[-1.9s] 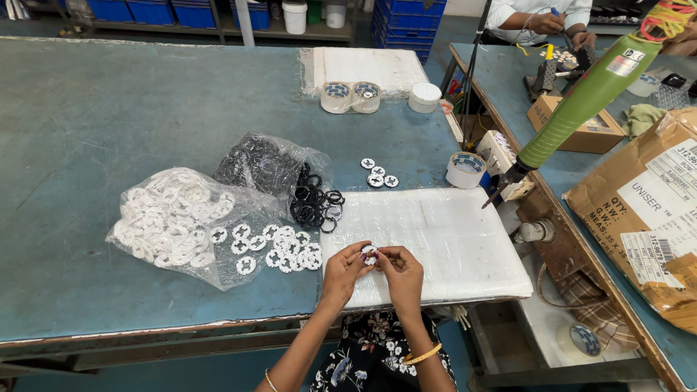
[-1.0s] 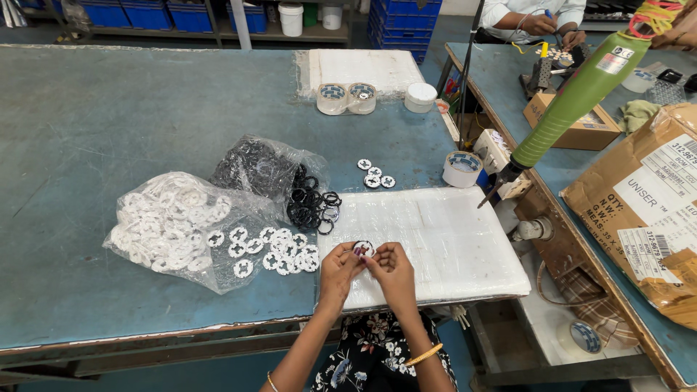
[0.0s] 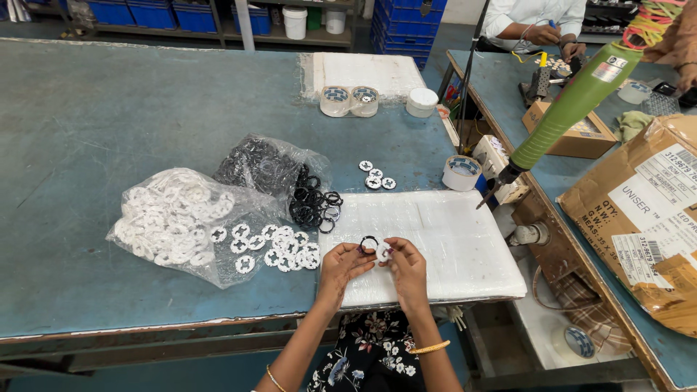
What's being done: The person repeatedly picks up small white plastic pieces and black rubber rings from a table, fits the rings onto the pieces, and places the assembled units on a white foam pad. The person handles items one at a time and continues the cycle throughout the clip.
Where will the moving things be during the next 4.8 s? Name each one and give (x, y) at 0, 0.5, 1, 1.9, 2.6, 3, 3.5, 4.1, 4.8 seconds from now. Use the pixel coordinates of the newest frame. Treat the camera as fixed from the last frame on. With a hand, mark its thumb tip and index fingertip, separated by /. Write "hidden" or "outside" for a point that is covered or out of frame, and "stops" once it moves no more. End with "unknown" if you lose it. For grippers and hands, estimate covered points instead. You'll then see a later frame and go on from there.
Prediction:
white slotted plastic disc: (384, 253) (390, 244) (380, 227) (353, 225) (354, 208) (347, 217) (324, 207) (312, 186) (330, 127)
black ring: (369, 244) (362, 242) (353, 224) (344, 221) (350, 210) (342, 209) (318, 196) hidden hidden
left hand: (359, 243)/(364, 245) (354, 236)/(356, 241) (348, 212)/(351, 217) (338, 215)/(348, 210) (345, 209)/(351, 196) (334, 212)/(339, 200) (310, 204)/(312, 201) (309, 168)/(309, 172) (270, 133)/(274, 127)
right hand: (392, 248)/(386, 240) (392, 241)/(392, 228) (383, 229)/(384, 218) (358, 219)/(357, 213) (357, 204)/(358, 195) (351, 209)/(350, 205) (328, 202)/(327, 196) (339, 216)/(341, 206) (485, 247)/(375, 210)

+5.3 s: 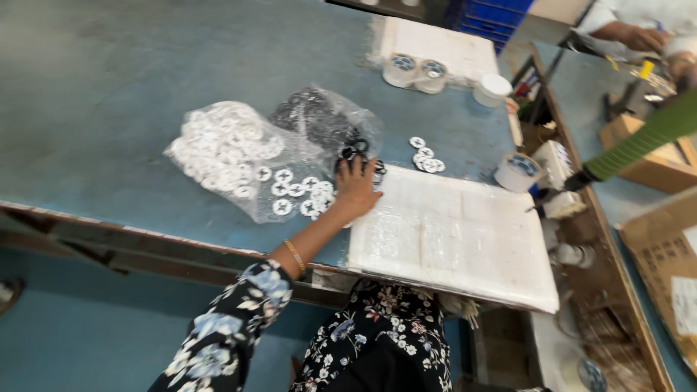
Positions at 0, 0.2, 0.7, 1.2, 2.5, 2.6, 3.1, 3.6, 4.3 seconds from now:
bunch of black rings: (359, 167) (361, 163) (391, 178) (407, 203) stops
white slotted plastic disc: hidden hidden hidden hidden (384, 234) (382, 235) (392, 234) (411, 235) (405, 226)
left hand: (382, 193)/(372, 155) (376, 179)/(379, 159) (393, 197)/(410, 190) (387, 183)/(397, 178) (378, 228)/(378, 228) (376, 227)/(378, 228) (381, 229)/(386, 229) (386, 228)/(395, 225) (378, 233)/(384, 212)

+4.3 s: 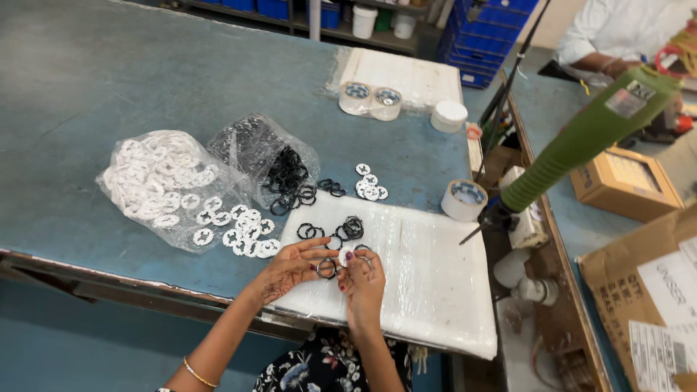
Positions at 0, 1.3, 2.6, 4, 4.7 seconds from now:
white slotted plastic disc: (346, 256) (328, 282) (327, 290) (305, 289) (300, 288)
black ring: (327, 268) (331, 267) (312, 285) stops
left hand: (315, 263)/(330, 241) (326, 268)/(338, 256) (304, 270)/(329, 275) (308, 283)/(328, 280) (305, 289)/(315, 284)
right hand: (352, 258)/(353, 254) (343, 285)/(346, 275) (340, 305)/(348, 291) (324, 297)/(327, 296) (315, 297)/(317, 291)

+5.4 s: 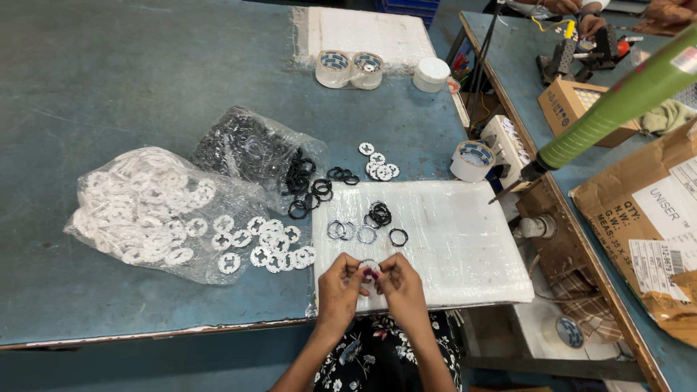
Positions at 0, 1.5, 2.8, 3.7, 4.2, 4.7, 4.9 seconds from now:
white slotted plastic disc: (369, 270) (344, 156) stops
white slotted plastic disc: hidden (363, 256) (359, 292) (361, 294) (359, 299) (359, 304) (353, 308)
black ring: (335, 230) (310, 275) (356, 291) (360, 291) (358, 294) (359, 299) (354, 303)
left hand: (364, 267)/(364, 266) (301, 277)/(309, 269) (348, 296)/(355, 278) (352, 298)/(357, 281) (348, 302)/(353, 285) (354, 303)/(354, 293) (351, 302)/(351, 297)
right hand: (375, 270)/(378, 269) (360, 256)/(364, 253) (370, 296)/(364, 278) (369, 300)/(366, 279) (372, 300)/(369, 290) (369, 301)/(369, 296) (367, 307)/(367, 300)

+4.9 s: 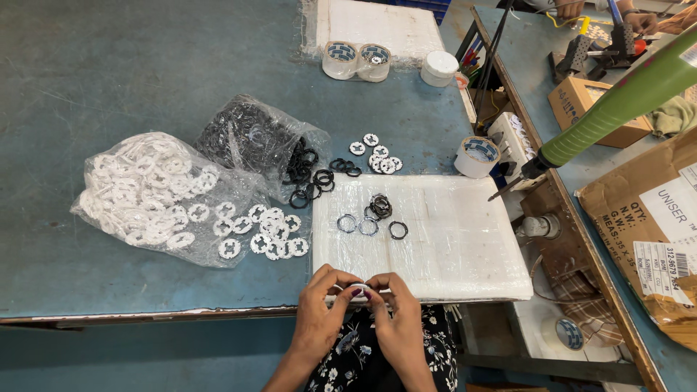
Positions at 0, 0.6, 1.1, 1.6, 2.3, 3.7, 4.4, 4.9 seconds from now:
white slotted plastic disc: (358, 292) (357, 279) (383, 172) (350, 160) stops
black ring: (358, 289) (358, 274) hidden hidden hidden hidden hidden hidden
black ring: hidden hidden hidden (382, 203) (236, 281) (329, 284) (329, 285) (340, 289)
white slotted plastic disc: hidden (292, 246) (292, 246) (292, 246) (291, 243) (354, 297) (354, 291) (345, 288)
left hand: (356, 288)/(356, 283) (357, 276)/(354, 276) (346, 246)/(343, 234) (340, 247)/(344, 235) (233, 276)/(245, 260) (310, 272)/(336, 260) (310, 269)/(340, 261) (322, 280)/(341, 268)
right hand: (371, 294)/(371, 287) (364, 282)/(368, 279) (386, 159)/(390, 158) (370, 212)/(379, 191) (294, 253)/(285, 232) (369, 295)/(362, 296) (367, 290)/(361, 291) (351, 289)/(347, 288)

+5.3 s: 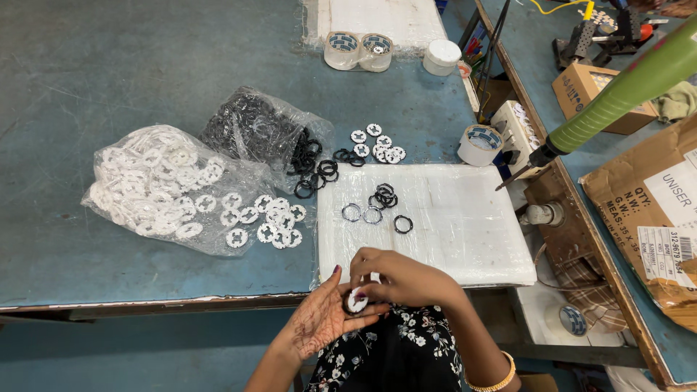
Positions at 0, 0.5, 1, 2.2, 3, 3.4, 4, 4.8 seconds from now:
black ring: (354, 303) (350, 286) (354, 289) (356, 290) (362, 300) (363, 302) (365, 304) (364, 307)
white slotted plastic disc: (358, 298) (369, 288) (370, 287) (370, 291) (363, 300) (364, 302) stops
left hand: (336, 265)/(374, 284) (329, 261)/(366, 262) (341, 268)/(369, 265) (344, 273)/(369, 265) (352, 280)/(376, 277) (354, 282)/(377, 279) (355, 282)/(380, 279) (361, 287)/(380, 275)
right hand: (359, 293)/(355, 286) (376, 288)/(366, 274) (379, 289)/(371, 272) (377, 287)/(378, 286) (368, 296)/(369, 291) (368, 297)/(368, 286) stops

